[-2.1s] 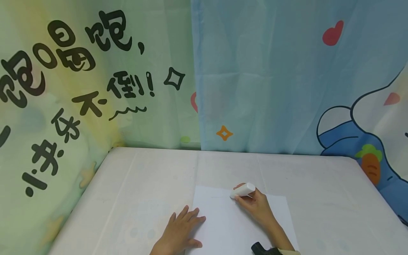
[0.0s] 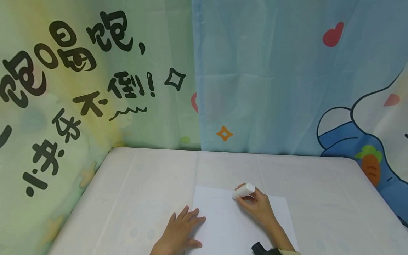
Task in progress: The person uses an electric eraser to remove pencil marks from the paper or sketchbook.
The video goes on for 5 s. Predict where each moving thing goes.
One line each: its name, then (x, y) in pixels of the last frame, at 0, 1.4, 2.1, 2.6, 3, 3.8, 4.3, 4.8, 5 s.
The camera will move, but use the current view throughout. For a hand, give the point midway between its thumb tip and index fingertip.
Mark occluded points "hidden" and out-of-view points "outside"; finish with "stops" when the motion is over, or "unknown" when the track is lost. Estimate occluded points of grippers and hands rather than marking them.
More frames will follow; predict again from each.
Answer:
white pen-shaped electric eraser: (244, 191) (243, 191) (244, 191) (257, 182) (247, 178) (238, 182) stops
right hand: (248, 188) (248, 188) (249, 189) (261, 178) (254, 174) (247, 178) (245, 181) stops

